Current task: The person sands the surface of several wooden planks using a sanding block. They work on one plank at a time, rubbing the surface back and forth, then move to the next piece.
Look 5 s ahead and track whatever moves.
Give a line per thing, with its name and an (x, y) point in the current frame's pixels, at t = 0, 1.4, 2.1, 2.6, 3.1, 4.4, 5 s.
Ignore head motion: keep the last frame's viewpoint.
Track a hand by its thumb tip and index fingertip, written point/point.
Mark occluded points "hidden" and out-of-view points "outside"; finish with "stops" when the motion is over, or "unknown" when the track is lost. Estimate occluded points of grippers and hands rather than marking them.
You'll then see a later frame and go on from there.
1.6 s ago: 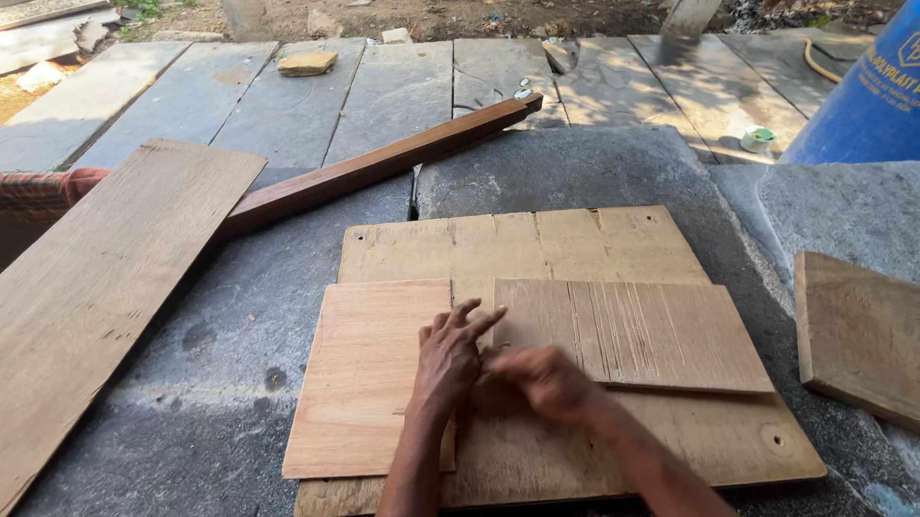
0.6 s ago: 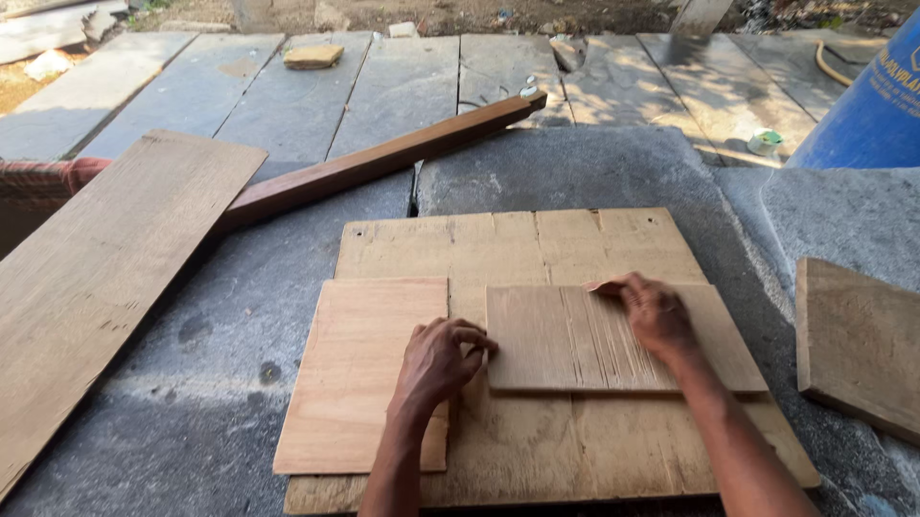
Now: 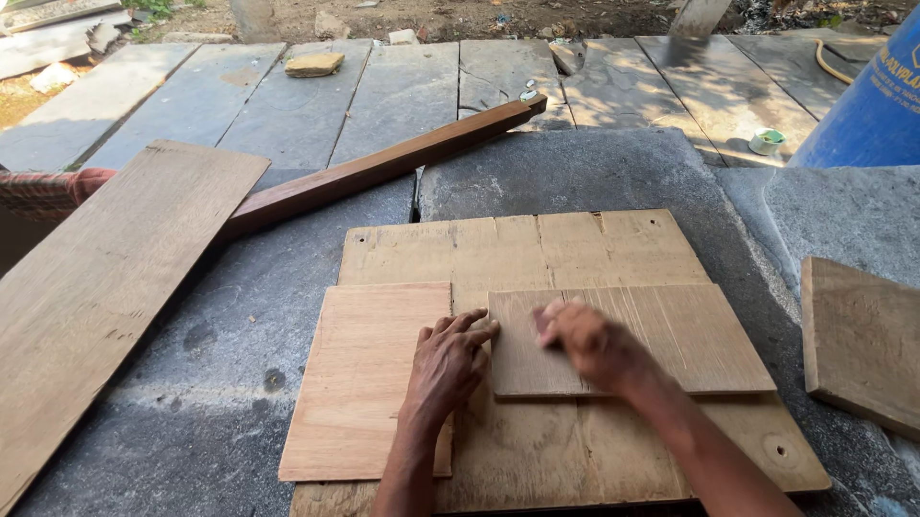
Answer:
reddish sandpaper piece: (543, 322) hidden (537, 327) (520, 371) (518, 378) (588, 379) (687, 360)
left hand: (479, 348)/(494, 325) (471, 343)/(494, 346) (464, 347)/(493, 351) (494, 352)/(496, 339) (498, 351)/(497, 342) (560, 405)/(554, 349) (571, 403)/(573, 365)
right hand: (533, 347)/(537, 335) (499, 302)/(502, 324) (535, 345)/(526, 346) (517, 399)/(510, 395) (519, 398)/(519, 377) (607, 405)/(588, 387) (685, 384)/(672, 375)

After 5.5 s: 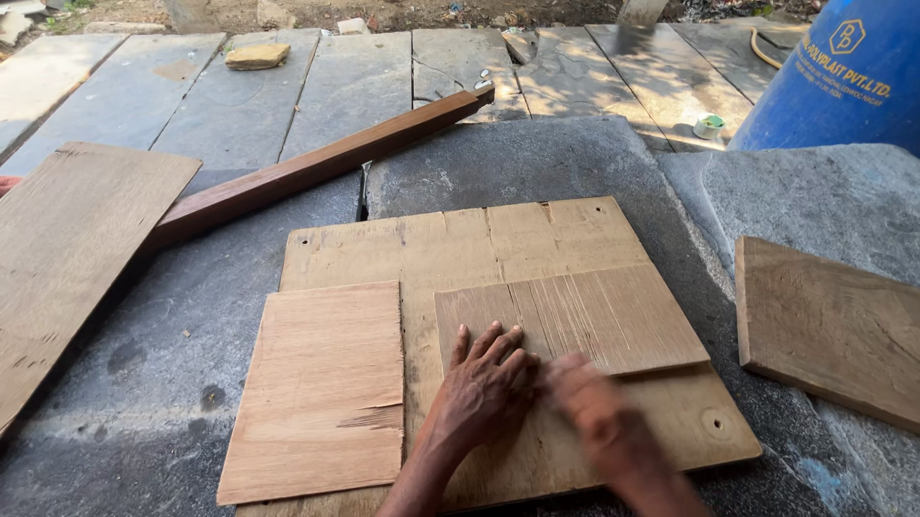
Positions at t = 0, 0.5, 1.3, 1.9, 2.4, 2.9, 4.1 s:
reddish sandpaper piece: (566, 366) (635, 327) (604, 383) (563, 447) (550, 424) (548, 373) (579, 346)
left hand: (532, 382)/(528, 358) (531, 391)/(518, 346) (531, 390)/(524, 338) (527, 388)/(534, 348) (527, 388)/(534, 348) (526, 390)/(529, 344) (532, 389)/(534, 349)
right hand: (576, 380)/(565, 372) (634, 333)/(625, 327) (599, 353)/(595, 334) (561, 503)/(548, 427) (569, 436)/(559, 429) (585, 350)/(573, 342) (612, 350)/(590, 341)

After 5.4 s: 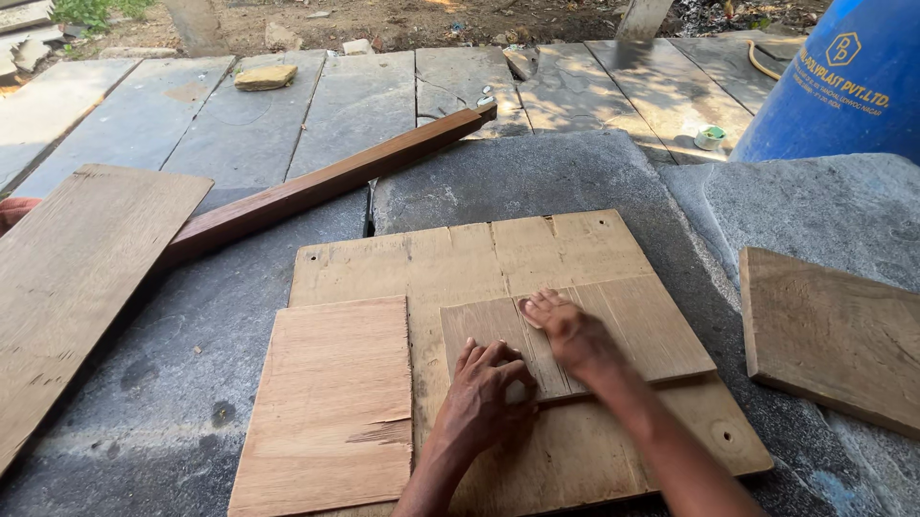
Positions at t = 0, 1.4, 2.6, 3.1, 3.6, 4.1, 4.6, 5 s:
reddish sandpaper piece: (529, 310) hidden (579, 395) (659, 357) (606, 369) (548, 383) (588, 318) (591, 295)
left hand: (533, 410)/(530, 385) (535, 407)/(538, 369) (533, 404)/(536, 371) (534, 405)/(537, 371) (532, 403)/(535, 370) (530, 407)/(526, 370) (526, 410)/(515, 350) (527, 410)/(516, 351)
right hand: (558, 305)/(548, 317) (645, 301)/(622, 298) (617, 401)/(594, 393) (666, 377)/(652, 361) (664, 369)/(650, 360) (585, 393)/(552, 382) (592, 326)/(575, 318) (605, 304)/(578, 300)

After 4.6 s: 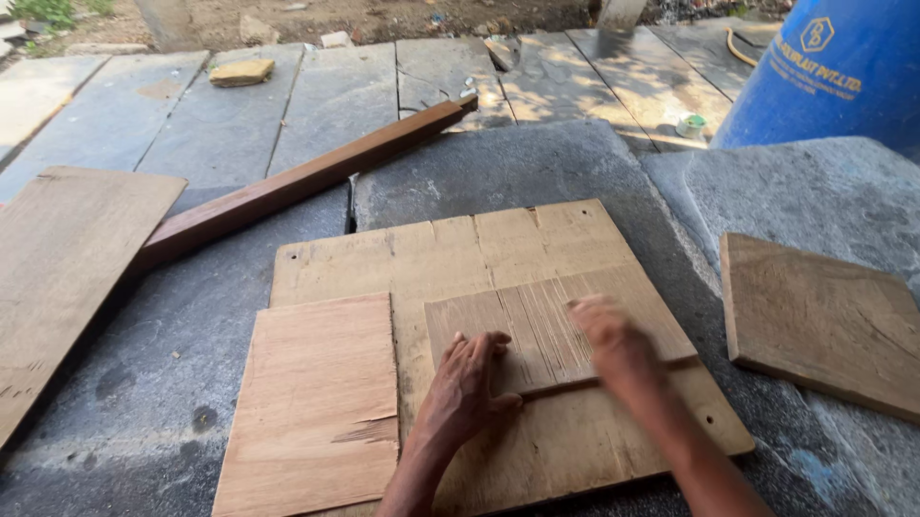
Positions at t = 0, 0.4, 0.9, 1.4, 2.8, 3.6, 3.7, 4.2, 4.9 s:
grooved brown wooden plank: (558, 333) (557, 330) (561, 333) (573, 333) stops
reddish sandpaper piece: (575, 306) (578, 283) (492, 306) (503, 324) (481, 309) (538, 404) (479, 368) (499, 359) (587, 368)
left hand: (517, 400)/(503, 341) (517, 401)/(504, 342) (512, 408)/(504, 369) (502, 364)/(487, 304) (469, 308)/(474, 291) (521, 408)/(531, 384) (430, 387)/(454, 358) (481, 378)/(483, 346) (614, 411)/(617, 372)
right hand: (580, 314)/(562, 307) (592, 292)/(566, 288) (503, 304)/(491, 303) (528, 340)/(493, 289) (567, 305)/(552, 286) (569, 302)/(553, 285) stops

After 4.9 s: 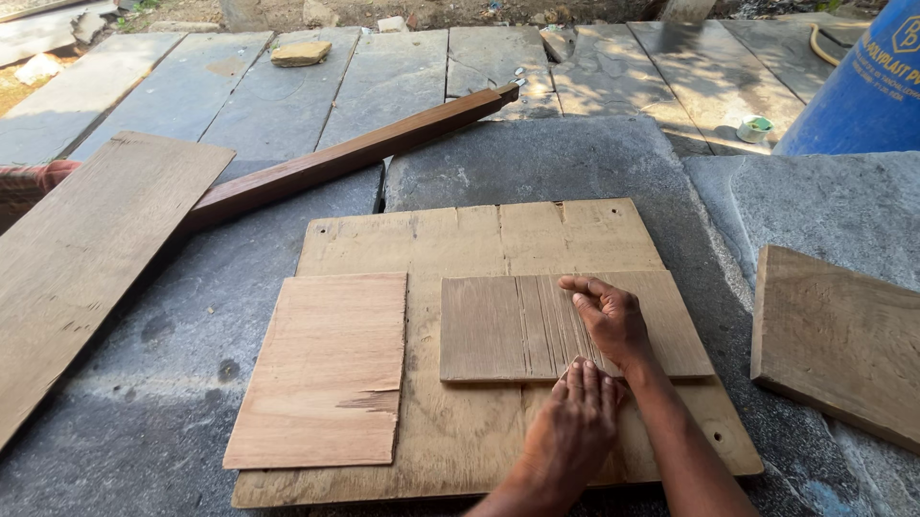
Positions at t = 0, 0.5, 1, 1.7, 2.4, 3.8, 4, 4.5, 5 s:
grooved brown wooden plank: (572, 327) (574, 324) (575, 322) (576, 323) (783, 324) (894, 365) stops
reddish sandpaper piece: (581, 363) (588, 374) (595, 386) (487, 329) (655, 289) (680, 384) hidden hidden hidden
left hand: (602, 410)/(609, 371) (542, 379)/(550, 354) (563, 400)/(581, 375) (471, 337)/(460, 319) (635, 293)/(637, 279) (647, 375)/(645, 356) (585, 365)/(586, 346) (546, 369)/(550, 354) (521, 351)/(524, 345)
right hand: (579, 297)/(566, 282) (579, 293)/(566, 278) (577, 298)/(565, 281) (676, 325)/(691, 298) (913, 358)/outside (679, 403)/(666, 370) (626, 449)/(607, 423) (656, 407)/(642, 388) (610, 404)/(594, 385)

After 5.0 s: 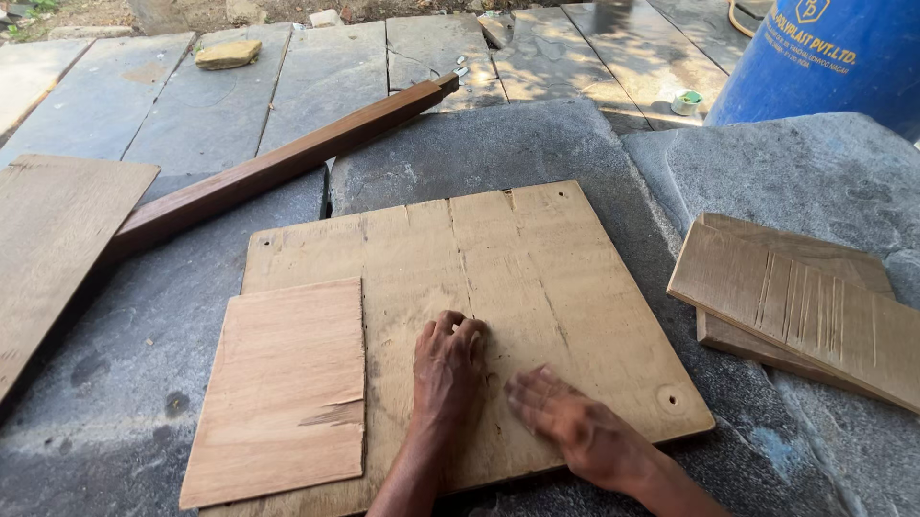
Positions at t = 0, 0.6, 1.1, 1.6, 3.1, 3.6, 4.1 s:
left hand: (480, 340)/(482, 335) (473, 340)/(480, 330) (459, 345)/(473, 322) (455, 346)/(472, 320) (459, 341)/(473, 319) (465, 351)/(475, 320) (466, 362)/(474, 319)
right hand: (569, 381)/(553, 365) (554, 354)/(539, 341) (588, 302)/(574, 291) (586, 330)/(567, 329) (560, 279)/(539, 274) (548, 265)/(529, 263) (593, 283)/(583, 283)

